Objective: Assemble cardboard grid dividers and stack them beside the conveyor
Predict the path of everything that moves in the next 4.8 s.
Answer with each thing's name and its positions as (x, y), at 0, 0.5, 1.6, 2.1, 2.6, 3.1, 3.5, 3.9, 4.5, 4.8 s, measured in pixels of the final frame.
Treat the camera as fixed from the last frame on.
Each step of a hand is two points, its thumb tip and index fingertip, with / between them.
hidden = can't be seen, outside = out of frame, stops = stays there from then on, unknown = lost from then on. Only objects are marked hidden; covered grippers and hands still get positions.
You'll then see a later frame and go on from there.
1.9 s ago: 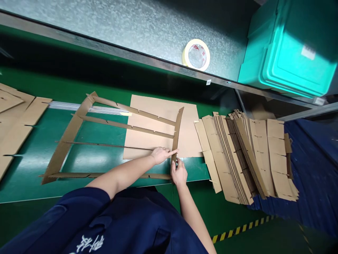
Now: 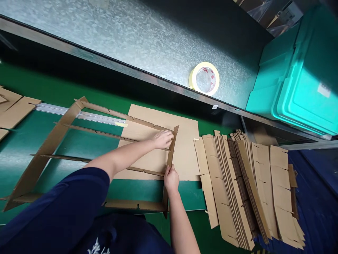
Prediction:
slotted cardboard strip: (13, 116) (13, 116) (13, 116) outside (11, 171) (100, 205) (151, 179) (163, 161) (148, 154) (147, 156)
left hand: (169, 142)/(172, 139) (168, 149)/(167, 148) (141, 126)/(146, 116) outside unknown

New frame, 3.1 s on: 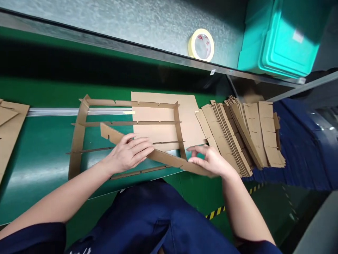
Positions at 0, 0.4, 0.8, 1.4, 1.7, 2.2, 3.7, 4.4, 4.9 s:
slotted cardboard strip: (156, 154) (177, 141) (180, 129) (164, 129) (162, 131) (160, 130) (135, 136) stops
slotted cardboard strip: hidden hidden hidden hidden hidden hidden outside (134, 146) (132, 133)
left hand: (146, 154)/(157, 151) (163, 143)/(172, 134) (164, 161)/(161, 147) (162, 160)/(160, 148) (162, 160)/(161, 147) (163, 160)/(164, 148) (9, 178)/outside (99, 163)/(95, 150) unknown
right hand: (189, 159)/(187, 149) (192, 168)/(189, 166) (175, 149)/(173, 149) (166, 146)/(165, 145) (164, 146)/(165, 141) (162, 131)/(166, 122) (133, 152)/(137, 141) (145, 154)/(149, 151) (143, 145)/(147, 142)

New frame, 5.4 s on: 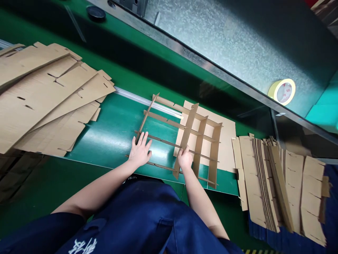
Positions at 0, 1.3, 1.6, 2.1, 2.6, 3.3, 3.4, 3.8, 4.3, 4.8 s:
cardboard grid divider: (177, 140) hidden (176, 135) (176, 134) (160, 147) (160, 147) (160, 147) (160, 147) (160, 147) (161, 136)
slotted cardboard strip: (185, 140) (182, 140) (182, 141) (181, 142) (182, 139) (179, 134) stops
slotted cardboard strip: hidden hidden hidden hidden hidden (100, 118) (125, 121) (153, 168) (192, 143) (170, 131)
right hand: (183, 149)/(187, 146) (185, 133)/(187, 132) (184, 119)/(190, 114) (182, 117)/(184, 113) (175, 144)/(178, 137) (170, 146)/(172, 136) (170, 147)/(173, 134) (178, 173)/(182, 151) (190, 150)/(191, 153) (166, 141)/(167, 144)

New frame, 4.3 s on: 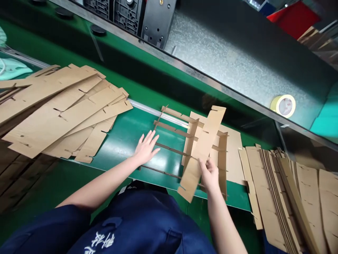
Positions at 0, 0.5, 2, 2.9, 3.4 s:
cardboard grid divider: (184, 148) (179, 144) (172, 139) (201, 157) (212, 172)
slotted cardboard strip: (222, 162) (222, 162) (222, 162) (233, 166) (238, 176)
slotted cardboard strip: (206, 158) (206, 158) (206, 158) (213, 162) (215, 171)
slotted cardboard strip: (189, 145) (189, 145) (189, 145) (192, 154) (191, 162)
slotted cardboard strip: (202, 152) (180, 140) (171, 144) (171, 146) (168, 153)
left hand: (159, 148)/(158, 136) (157, 155)/(157, 142) (157, 155)/(158, 142) (152, 145)/(156, 136) (146, 159)/(151, 144)
right hand: (200, 159)/(201, 162) (176, 149)/(177, 153) (169, 133)/(176, 127) (220, 169)/(220, 166) (219, 172)/(218, 172)

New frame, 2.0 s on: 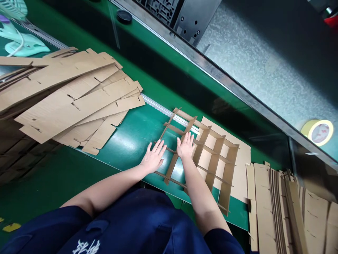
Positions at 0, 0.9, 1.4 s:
cardboard grid divider: (193, 155) (215, 175) (226, 196)
slotted cardboard strip: (228, 176) (244, 188) (248, 200)
slotted cardboard strip: (213, 164) (224, 180) (227, 192)
slotted cardboard strip: (199, 151) (198, 163) (196, 171)
slotted cardboard strip: (178, 150) (178, 150) (174, 158)
left hand: (164, 159)/(166, 146) (159, 147)/(164, 138) (152, 161)/(159, 146)
right hand: (179, 138)/(187, 132) (225, 184)/(224, 180) (222, 187)/(221, 185)

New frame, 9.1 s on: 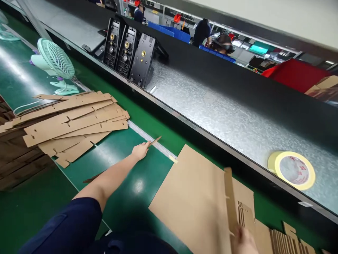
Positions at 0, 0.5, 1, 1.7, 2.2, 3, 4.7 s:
slotted cardboard strip: (127, 158) (119, 163) (120, 160) (151, 143) (139, 151) (119, 161) (117, 163)
long slotted cardboard strip: hidden (175, 164) (186, 169) stops
long slotted cardboard strip: hidden hidden hidden outside (216, 228) (178, 189) (179, 187)
left hand: (147, 149)/(150, 142) (143, 150)/(150, 139) (144, 149)/(153, 136) (150, 147)/(151, 136) (136, 154)/(137, 150) (135, 153)/(141, 142) (109, 169)/(112, 164)

